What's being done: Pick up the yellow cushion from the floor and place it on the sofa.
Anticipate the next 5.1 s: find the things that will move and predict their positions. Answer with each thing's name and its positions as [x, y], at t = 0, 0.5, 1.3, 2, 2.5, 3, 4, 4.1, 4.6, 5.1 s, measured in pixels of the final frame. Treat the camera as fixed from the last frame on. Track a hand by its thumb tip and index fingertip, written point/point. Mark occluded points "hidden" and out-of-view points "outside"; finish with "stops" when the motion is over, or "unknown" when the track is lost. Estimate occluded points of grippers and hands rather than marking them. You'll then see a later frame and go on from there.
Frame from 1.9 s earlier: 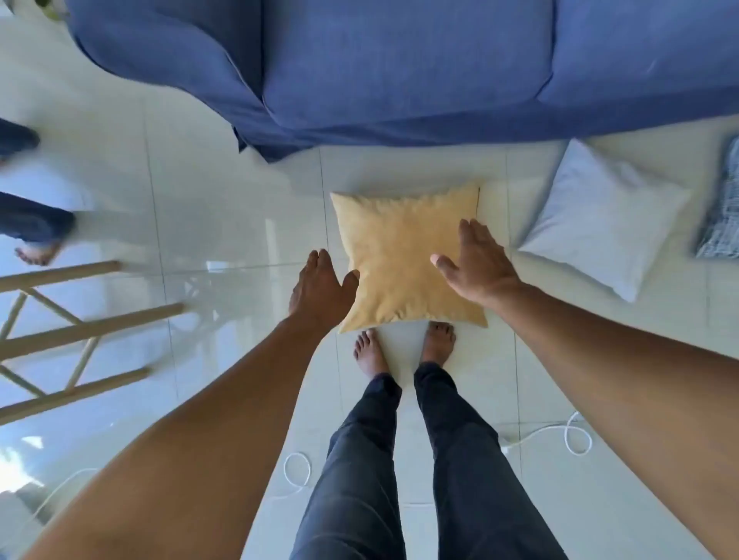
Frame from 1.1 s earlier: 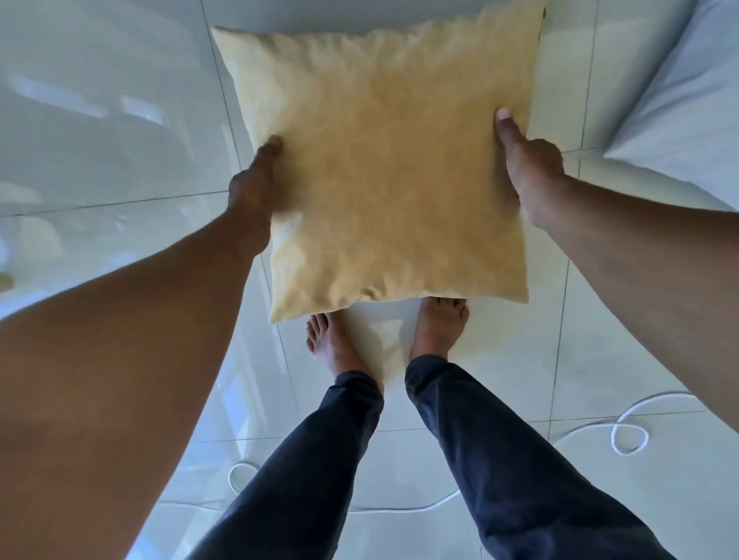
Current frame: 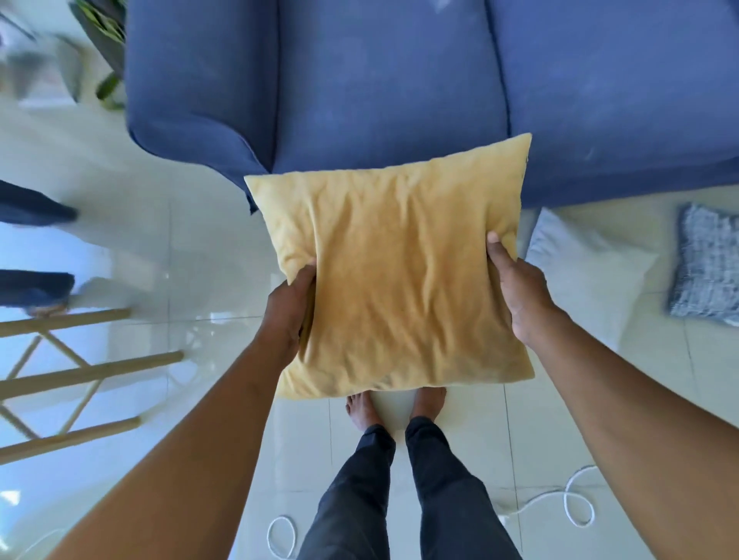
yellow cushion: [401, 275] [420, 193] outside outside outside outside outside outside outside outside
left hand: [315, 259]/[317, 275] [223, 161]/[246, 181] outside outside outside outside outside outside outside outside
right hand: [491, 226]/[484, 255] [706, 20]/[591, 128] outside outside outside outside outside outside outside outside

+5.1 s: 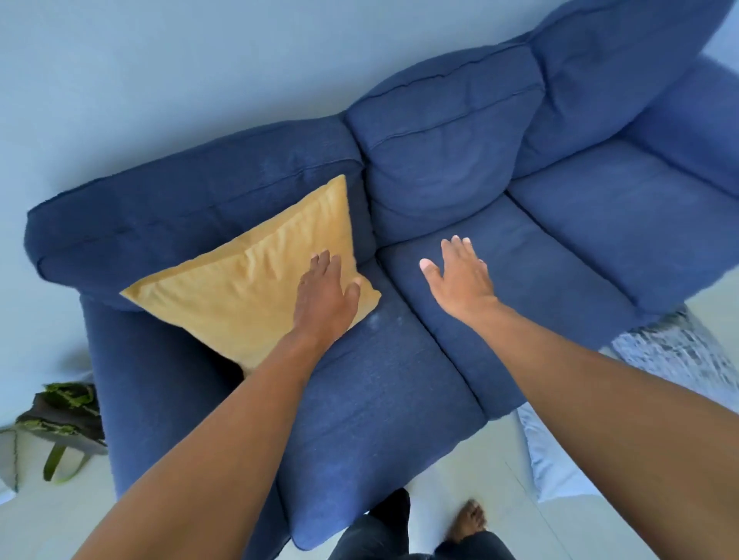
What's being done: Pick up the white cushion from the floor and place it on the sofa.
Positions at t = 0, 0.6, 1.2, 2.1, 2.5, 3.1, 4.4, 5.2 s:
white cushion: [560, 453] [560, 453] [560, 453] [560, 453] [582, 436] [653, 432] [592, 247] [472, 218]
left hand: [353, 278]/[331, 253] [659, 395]/[631, 343] [720, 411]/[709, 372] [605, 409]/[589, 396] [592, 409]/[574, 400] [656, 390]/[646, 385] [596, 211]/[578, 215] [499, 206]/[479, 203]
right hand: [427, 260]/[448, 242] [732, 419]/outside outside [624, 462]/[633, 479] [619, 457]/[611, 476] [736, 447]/[728, 462] [703, 207]/[695, 212] [558, 170]/[557, 160]

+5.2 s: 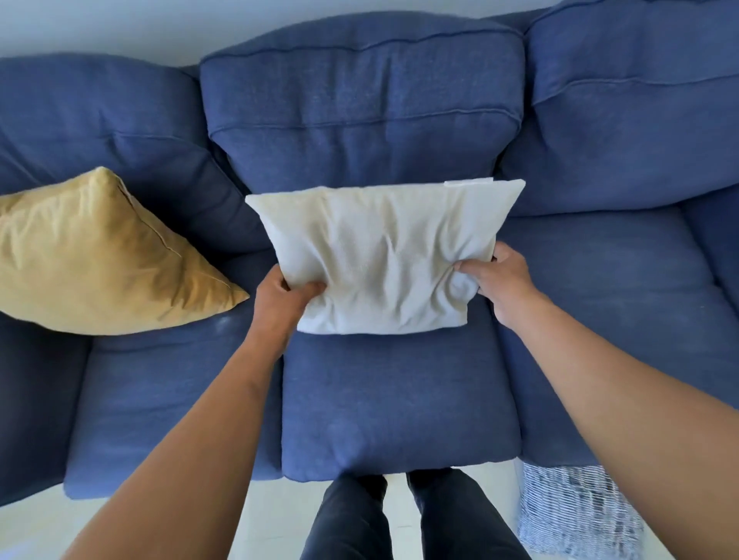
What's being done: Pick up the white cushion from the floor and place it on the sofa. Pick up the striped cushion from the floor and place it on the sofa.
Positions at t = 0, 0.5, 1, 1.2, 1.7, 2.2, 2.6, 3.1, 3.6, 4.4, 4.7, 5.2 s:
white cushion: [386, 256] [383, 219] [382, 218] [382, 219] [381, 226] stops
black and white striped cushion: [577, 510] [577, 510] [577, 510] [577, 510] [577, 510] [577, 510] [577, 510] [577, 510] [577, 510] [577, 510] [600, 508] outside
left hand: [324, 287]/[310, 267] [331, 244]/[317, 235] [280, 175]/[283, 187] [276, 173]/[278, 190] [315, 232]/[318, 247] [436, 343]/[420, 306] [570, 491]/[563, 424] outside outside [613, 484]/[604, 460] [612, 474]/[593, 454] [701, 525]/[687, 518]
right hand: [453, 266]/[465, 249] [440, 223]/[448, 209] [479, 155]/[476, 161] [478, 153]/[475, 157] [478, 211]/[487, 208] [534, 347]/[576, 324] [695, 550]/outside outside outside [611, 538]/[608, 554] [625, 545]/outside outside

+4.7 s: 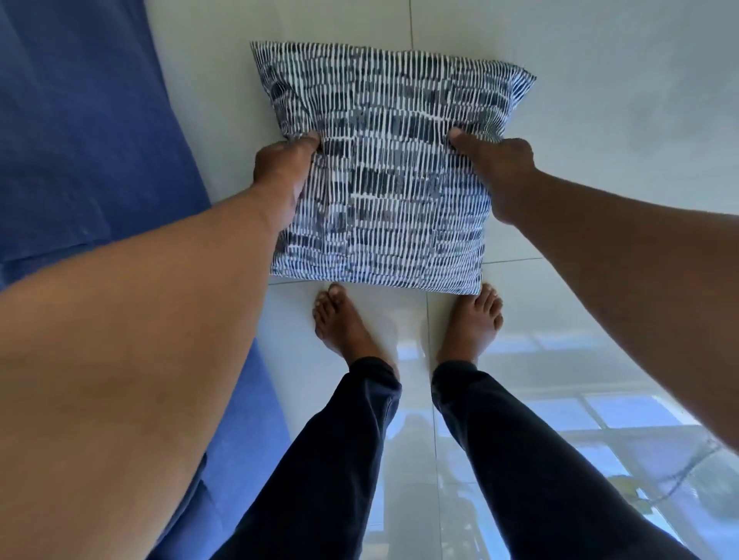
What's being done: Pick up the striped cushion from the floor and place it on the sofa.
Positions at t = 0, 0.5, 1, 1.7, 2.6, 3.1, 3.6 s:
black and white striped cushion: [386, 170] [426, 71] hidden hidden hidden hidden hidden
left hand: [316, 129]/[297, 146] [217, 61]/[231, 91] unknown
right hand: [455, 129]/[482, 153] outside unknown

